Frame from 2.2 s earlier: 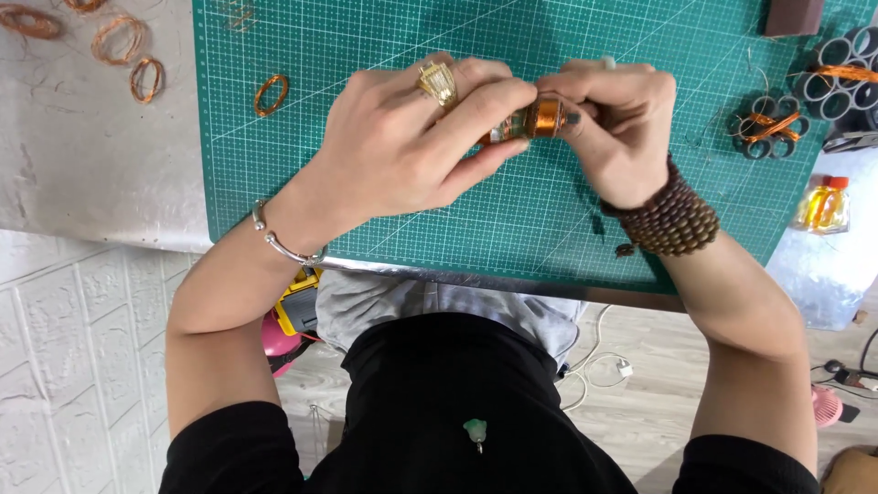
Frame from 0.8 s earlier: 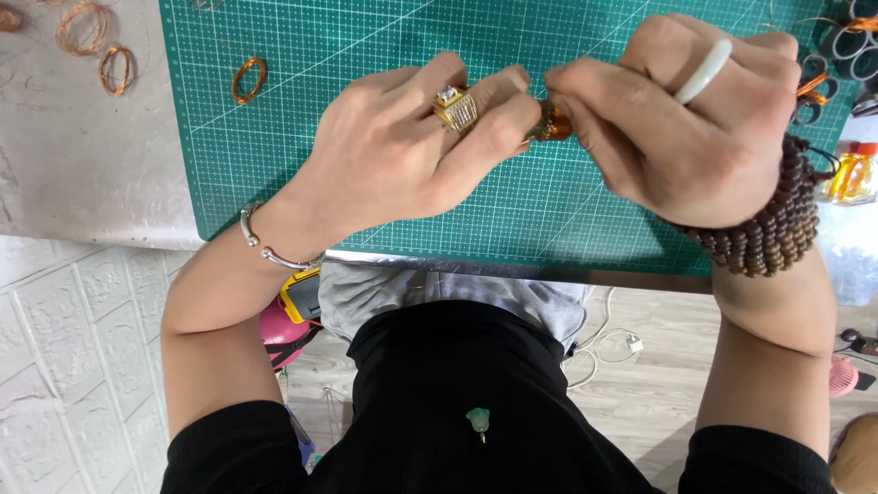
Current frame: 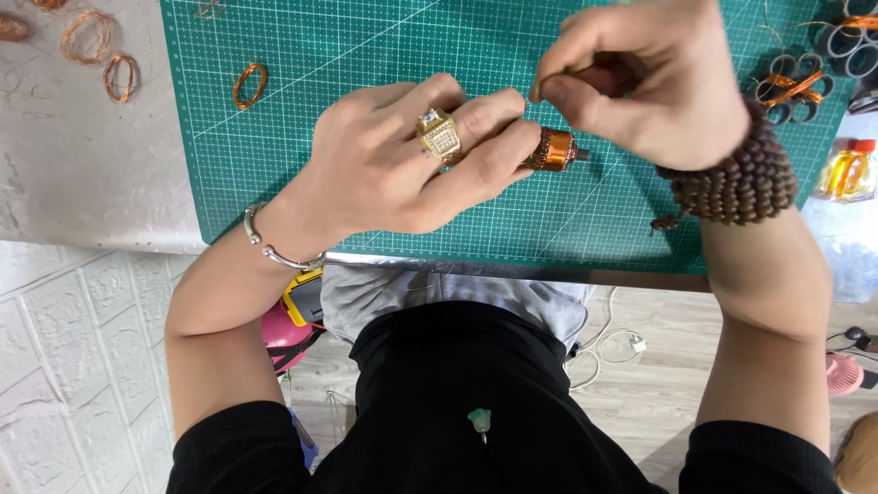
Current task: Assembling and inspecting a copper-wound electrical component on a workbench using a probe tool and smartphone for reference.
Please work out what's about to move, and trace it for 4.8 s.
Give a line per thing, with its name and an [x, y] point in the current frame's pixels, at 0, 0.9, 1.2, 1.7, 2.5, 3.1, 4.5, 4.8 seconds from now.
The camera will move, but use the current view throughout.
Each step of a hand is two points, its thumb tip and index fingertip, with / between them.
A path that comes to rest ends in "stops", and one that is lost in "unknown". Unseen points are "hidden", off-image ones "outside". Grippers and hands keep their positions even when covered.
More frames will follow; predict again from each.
copper-wound cylindrical component: [505, 148] [470, 71] [491, 119] [505, 157] [446, 65] [461, 54] outside outside
left hand: [520, 134]/[520, 126] [469, 64]/[471, 37] [481, 87]/[484, 88] [503, 134]/[509, 140] [483, 79]/[464, 21] [491, 62]/[484, 28] [209, 12]/outside outside
right hand: [536, 73]/[547, 97] [515, 90]/[526, 98] [539, 90]/[537, 93] [549, 69]/[557, 95] [520, 70]/[522, 86] [500, 59]/[517, 54] [638, 9]/[650, 34] [702, 22]/[708, 43]

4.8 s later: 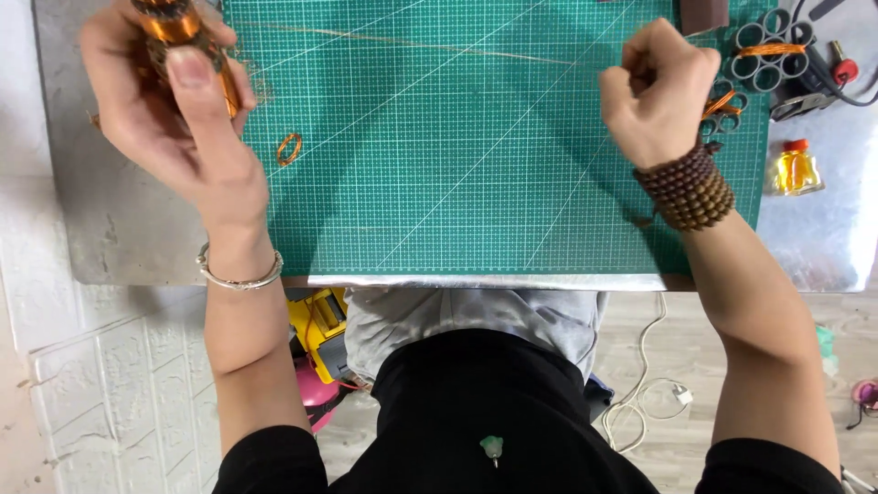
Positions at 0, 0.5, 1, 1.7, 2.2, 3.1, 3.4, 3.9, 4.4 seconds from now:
copper-wound cylindrical component: [185, 55] [426, 98] [467, 81] [476, 105] [499, 162] [499, 171] [498, 171] [494, 164] [493, 163]
thin copper wire strand: [425, 47] hidden hidden hidden hidden [525, 133] [521, 134] [510, 131] [532, 125]
left hand: [183, 57]/[188, 29] [453, 106]/[433, 66] [490, 95]/[475, 53] [484, 120]/[477, 82] [511, 154]/[498, 135] [511, 169]/[502, 147] [508, 172]/[501, 149] [501, 160]/[496, 144] [500, 156]/[496, 145]
right hand: [620, 68]/[627, 81] [504, 112]/[508, 33] [512, 94]/[503, 94] [498, 141]/[502, 138] [524, 118]/[524, 115] [532, 112]/[533, 110] [524, 116]/[527, 114] [512, 125]/[513, 126] [539, 98]/[538, 106]

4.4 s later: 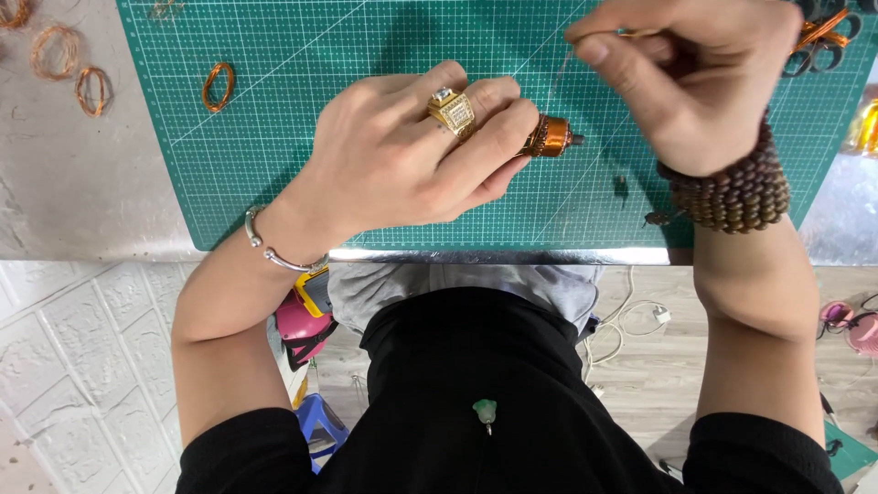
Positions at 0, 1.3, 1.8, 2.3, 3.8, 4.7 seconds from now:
copper-wound cylindrical component: [508, 140] [493, 125] [472, 103] [490, 107] [480, 74] [501, 91]
thin copper wire strand: [564, 69] hidden hidden [638, 81] hidden hidden
left hand: [518, 129]/[514, 112] [506, 119]/[484, 98] [486, 86]/[461, 79] [506, 96]/[488, 84] [503, 76]/[493, 36] [506, 77]/[507, 73]

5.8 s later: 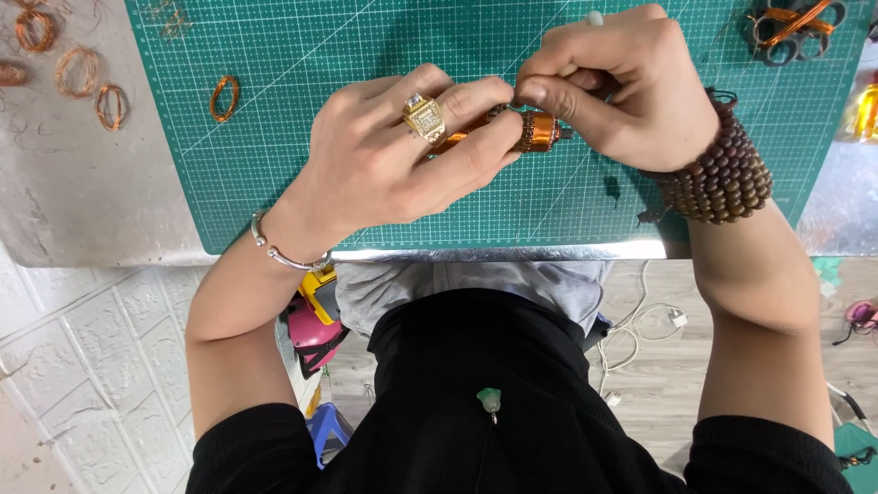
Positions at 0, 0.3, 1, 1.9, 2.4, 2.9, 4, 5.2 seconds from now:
copper-wound cylindrical component: [494, 133] [495, 130] [489, 122] [466, 53] [483, 107] [492, 130] [413, 23] [503, 139]
left hand: [511, 128]/[503, 116] [513, 124]/[514, 121] [519, 125]/[504, 117] [490, 80]/[466, 36] [481, 91]/[471, 90] [506, 130]/[502, 107] [438, 22]/[444, 32] [519, 138]/[506, 102]
right hand: [520, 83]/[525, 99] [521, 86]/[519, 102] [517, 84]/[509, 101] [498, 89]/[506, 90] [523, 73]/[526, 88] [525, 65]/[535, 70] [484, 95]/[480, 85] [538, 51]/[536, 56]

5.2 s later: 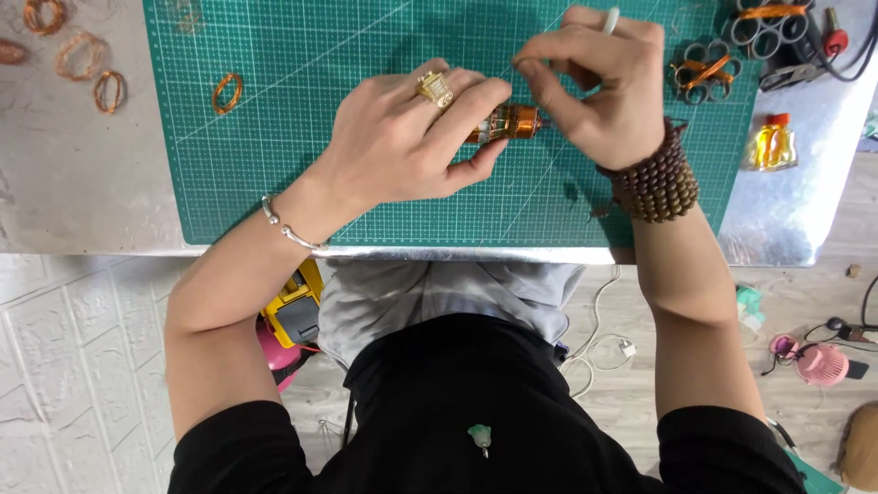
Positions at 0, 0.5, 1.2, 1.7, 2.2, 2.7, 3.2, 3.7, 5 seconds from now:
copper-wound cylindrical component: [491, 125] [455, 36] [485, 125] [481, 101] [465, 68] [483, 108] [491, 120] [462, 69] [482, 126]
left hand: [505, 125]/[495, 93] [477, 62]/outside [496, 124]/[491, 88] [496, 103]/[488, 76] [469, 67]/[469, 30] [483, 89]/[483, 82] [500, 118]/[493, 101] [455, 50]/[455, 55] [493, 124]/[491, 101]
right hand: [521, 57]/[518, 63] [500, 80]/[496, 81] [511, 81]/[509, 79] [510, 86]/[502, 93] [493, 102]/[494, 104] [506, 80]/[513, 81] [519, 92]/[505, 91] [488, 97]/[488, 104] [502, 105]/[507, 117]

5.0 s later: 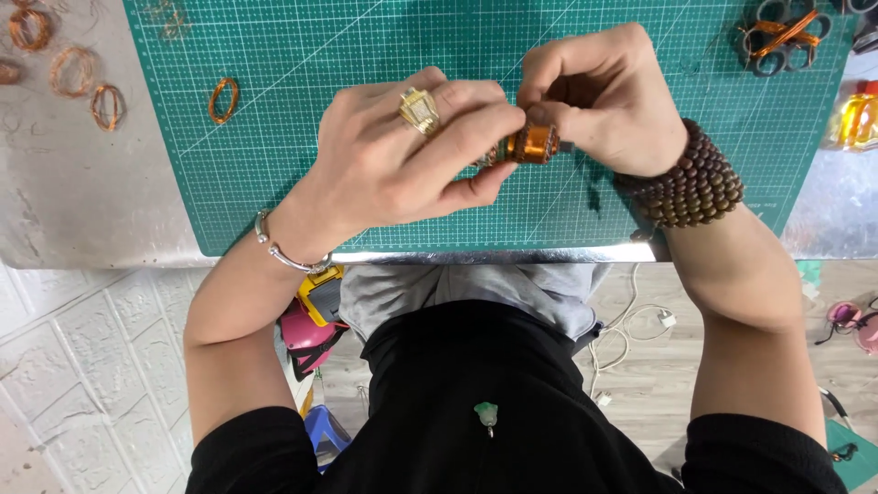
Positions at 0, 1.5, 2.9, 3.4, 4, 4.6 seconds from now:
copper-wound cylindrical component: [497, 145] [450, 63] [466, 45] [436, 14] [500, 107] [497, 135]
left hand: [510, 142]/[506, 114] [476, 59]/[454, 25] [473, 39]/[462, 11] [475, 42]/outside [509, 97]/[494, 77] [507, 129]/[502, 104]
right hand: [523, 108]/[529, 119] [535, 58]/[543, 20] [517, 59]/[512, 49] [499, 77]/[492, 64] [550, 64]/[531, 59] [535, 61]/[538, 64]

